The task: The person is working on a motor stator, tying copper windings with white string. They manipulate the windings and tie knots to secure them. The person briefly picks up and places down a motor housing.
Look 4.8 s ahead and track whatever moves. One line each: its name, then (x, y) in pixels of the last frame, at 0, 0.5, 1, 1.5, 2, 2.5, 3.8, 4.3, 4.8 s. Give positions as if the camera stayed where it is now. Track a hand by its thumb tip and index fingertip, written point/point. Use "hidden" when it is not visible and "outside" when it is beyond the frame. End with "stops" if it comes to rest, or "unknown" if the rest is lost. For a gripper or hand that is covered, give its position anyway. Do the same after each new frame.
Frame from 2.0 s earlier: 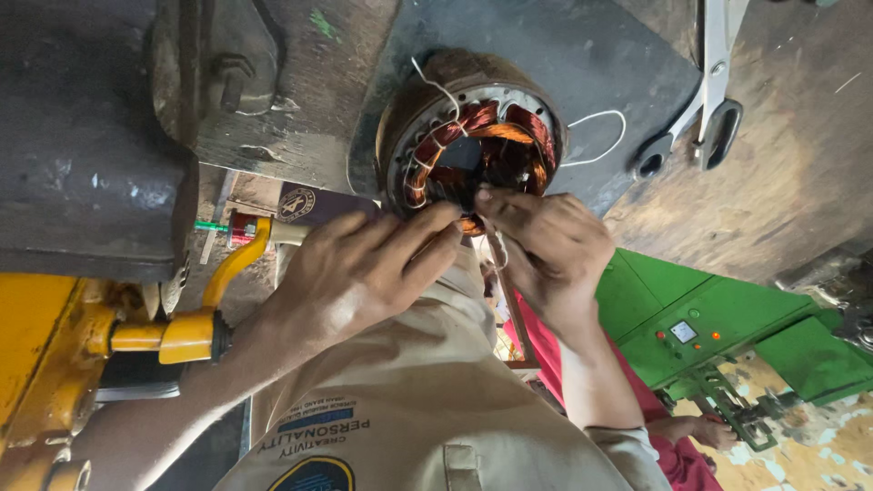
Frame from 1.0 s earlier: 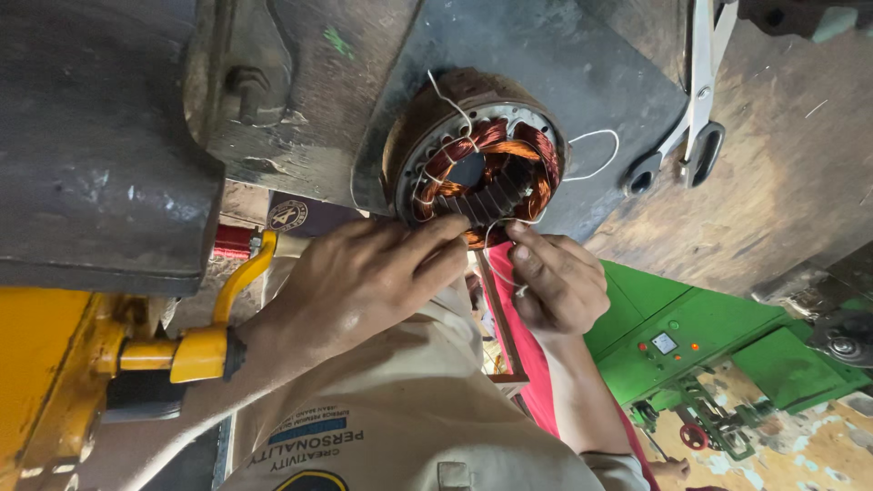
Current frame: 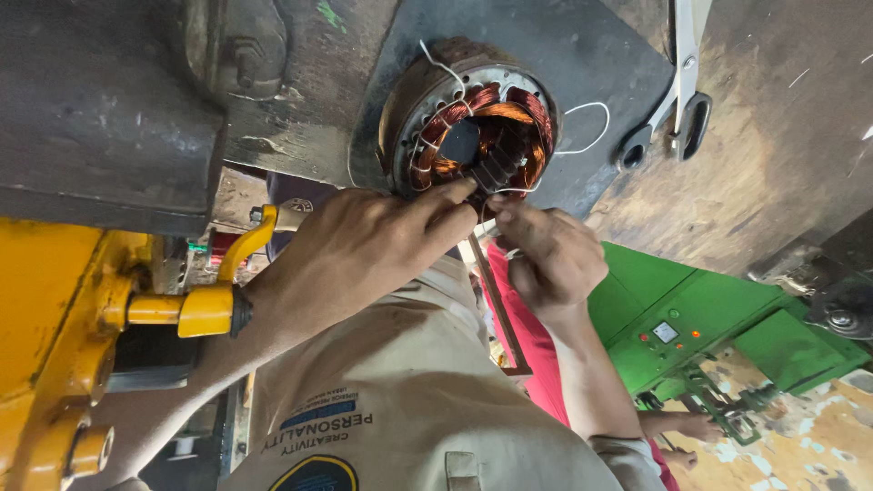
motor stator with copper windings: (469, 128) (475, 123) (481, 150) (481, 151) (482, 183) (482, 166) (490, 176) (480, 167) (487, 150)
white string: (584, 131) (590, 129) (566, 181) (513, 158) (479, 259) (469, 232) (476, 295) (480, 234) (487, 206)
left hand: (425, 217)/(452, 192) (420, 219)/(469, 189) (448, 229)/(449, 215) (429, 231)/(454, 213) (440, 248)/(467, 233) (435, 236)/(472, 219) (444, 235)/(485, 223) (443, 233)/(477, 210) (456, 236)/(460, 213)
right hand: (528, 233)/(511, 213) (503, 204)/(501, 183) (519, 244)/(550, 227) (497, 354)/(508, 352) (507, 258)/(526, 238) (472, 216)/(475, 201) (467, 343)/(458, 326) (506, 237)/(511, 221) (466, 229)/(478, 214)

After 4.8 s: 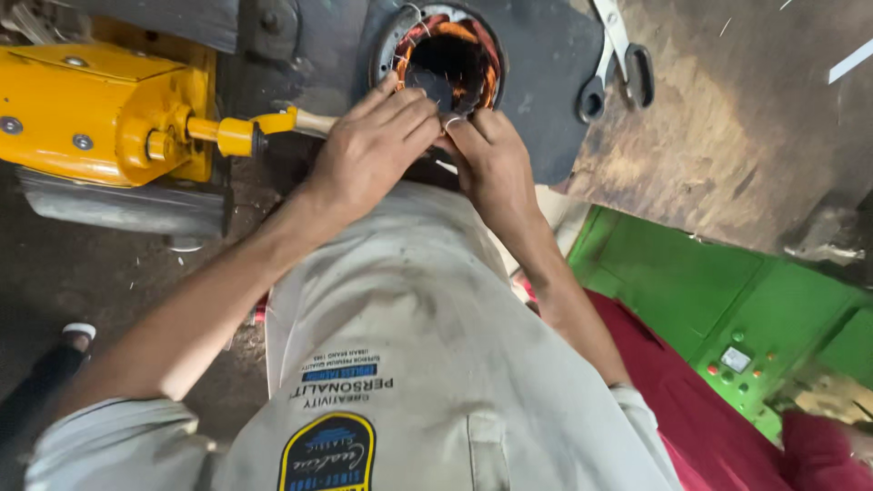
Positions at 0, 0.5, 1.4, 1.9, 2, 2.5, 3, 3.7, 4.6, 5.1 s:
motor stator with copper windings: (439, 65) (443, 65) (448, 75) (439, 87) (442, 83) (453, 75) (432, 78) (430, 78) (433, 70) (435, 70)
white string: (453, 123) (474, 141) (520, 163) (652, 184) (663, 190) (695, 155) (531, 65) (511, 46) (509, 93) (465, 118)
left hand: (431, 147)/(431, 127) (510, 70)/(528, 32) (452, 151)/(453, 141) (433, 158)/(434, 147) (433, 155)/(435, 145) (441, 156)/(445, 148) (426, 156)/(438, 141) (430, 153)/(422, 155) (435, 141)/(435, 122) (431, 141)/(439, 118)
right hand: (441, 148)/(447, 130) (545, 113)/(514, 109) (608, 183)/(587, 203) (872, 266)/outside outside outside (532, 125)/(522, 110) (473, 119)/(458, 104) (462, 163)/(466, 147) (425, 212)/(413, 194)

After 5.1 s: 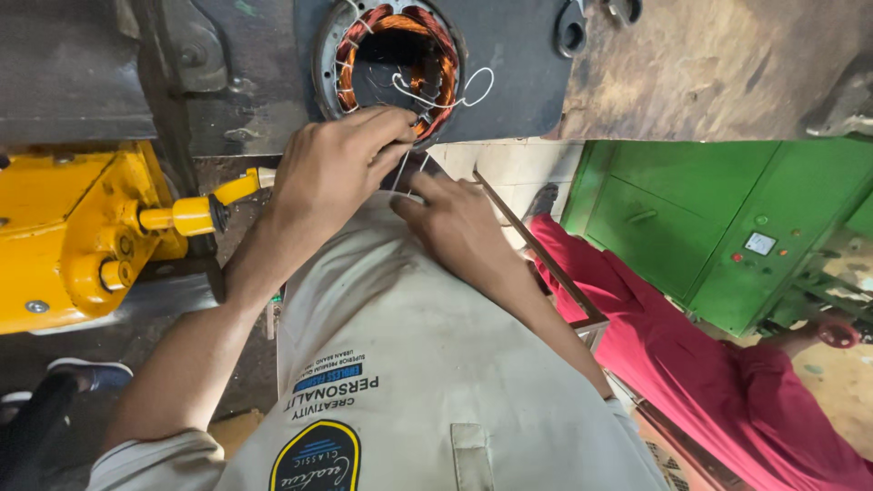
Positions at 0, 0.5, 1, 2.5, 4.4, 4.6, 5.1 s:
motor stator with copper windings: (390, 68) (383, 80) (391, 78) (392, 92) (407, 75) (401, 61) (402, 57)
white string: (436, 104) (407, 156) (413, 154) (444, 156) (451, 125) (450, 109) (474, 113)
left hand: (406, 147)/(408, 121) (406, 151)/(394, 135) (412, 147)/(402, 135) (410, 159)/(411, 149) (448, 58)/(449, 25) (417, 146)/(417, 114) (416, 141)/(421, 117)
right hand: (418, 215)/(401, 200) (411, 91)/(404, 68) (432, 114)/(411, 80) (526, 151)/(503, 168) (514, 61)/(482, 55) (530, 58)/(495, 58) (575, 78)/(551, 84)

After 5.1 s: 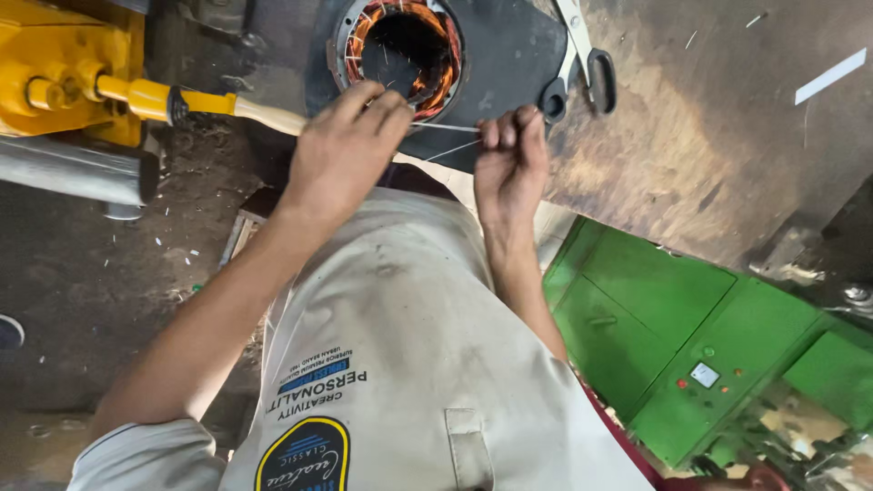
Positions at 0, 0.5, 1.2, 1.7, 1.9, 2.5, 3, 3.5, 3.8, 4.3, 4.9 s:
motor stator with copper windings: (398, 55) (382, 53) (383, 50) (384, 56) (386, 55) (383, 47) (377, 51) (371, 49) (375, 48) stops
white string: (450, 128) (532, 196) (495, 42) (406, 58) (409, 62) (396, 35) (393, 62) (399, 81) (395, 81) (443, 220) (397, 130)
left hand: (392, 133)/(401, 112) (352, 134)/(375, 109) (346, 140)/(374, 113) (365, 134)/(365, 123) (362, 130)/(368, 115) (360, 118)/(367, 104) (368, 114)/(383, 87) (367, 111)/(379, 88) (366, 116)/(379, 93) (366, 122)/(375, 104) (367, 129)/(374, 109)
right hand: (542, 123)/(521, 124) (677, 269)/(682, 262) (597, 176)/(602, 167) (429, 110)/(436, 104) (418, 124)/(417, 114) (409, 78)/(403, 65) (425, 132)/(435, 104) (403, 164)/(403, 142) (398, 158)/(407, 149) (504, 327)/(512, 322) (427, 187)/(417, 193)

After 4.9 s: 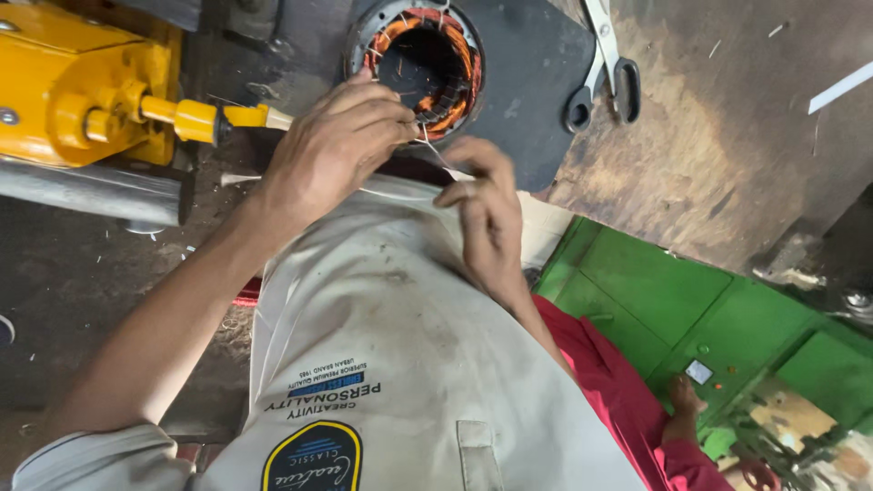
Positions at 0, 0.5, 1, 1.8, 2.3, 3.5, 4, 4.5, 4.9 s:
motor stator with copper windings: (417, 68) (417, 69) (414, 63) (422, 82) (423, 71) (442, 66) (439, 60) (442, 65) (440, 69)
white string: (436, 154) (455, 117) (446, 124) (482, 149) (535, 188) (493, 135) (485, 122) (457, 108) (470, 119)
left hand: (401, 149)/(410, 129) (394, 150)/(407, 135) (400, 148)/(415, 123) (425, 148)/(427, 119) (413, 144)/(423, 121) (425, 145)/(432, 129) (423, 135)/(436, 123) (437, 126)/(433, 112) (425, 123)/(428, 114)
right hand: (471, 216)/(453, 217) (435, 155)/(451, 109) (426, 142)/(431, 112) (564, 116)/(531, 120) (659, 249)/(664, 239) (490, 114)/(492, 108) (467, 108)/(461, 99) (465, 104)/(457, 83) (465, 146)/(474, 130)

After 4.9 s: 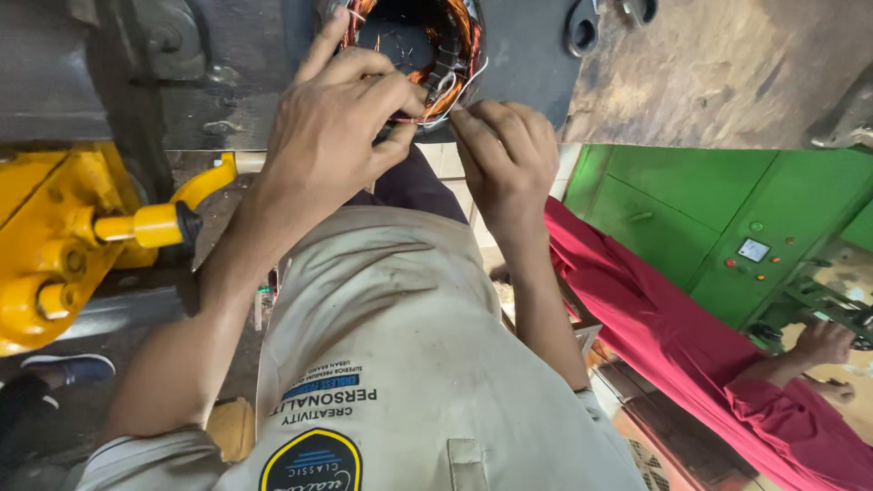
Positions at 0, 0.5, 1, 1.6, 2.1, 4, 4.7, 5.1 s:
motor stator with copper windings: (401, 49) (402, 52) (404, 50) (412, 64) (421, 83) hidden (395, 66) (395, 65)
white string: (453, 98) (440, 120) (454, 116) (461, 133) (467, 144) (460, 144) (473, 119) (563, 94)
left hand: (402, 118)/(403, 108) (407, 124)/(405, 105) (413, 123)/(413, 106) (407, 128)/(419, 104) (419, 143)/(424, 123) unknown
right hand: (455, 129)/(461, 112) (439, 156)/(454, 137) (599, 249)/(597, 242) (478, 157)/(466, 168) (501, 125)/(496, 121) (513, 55)/(474, 58) (623, 97)/(594, 123) (741, 98)/(741, 83)

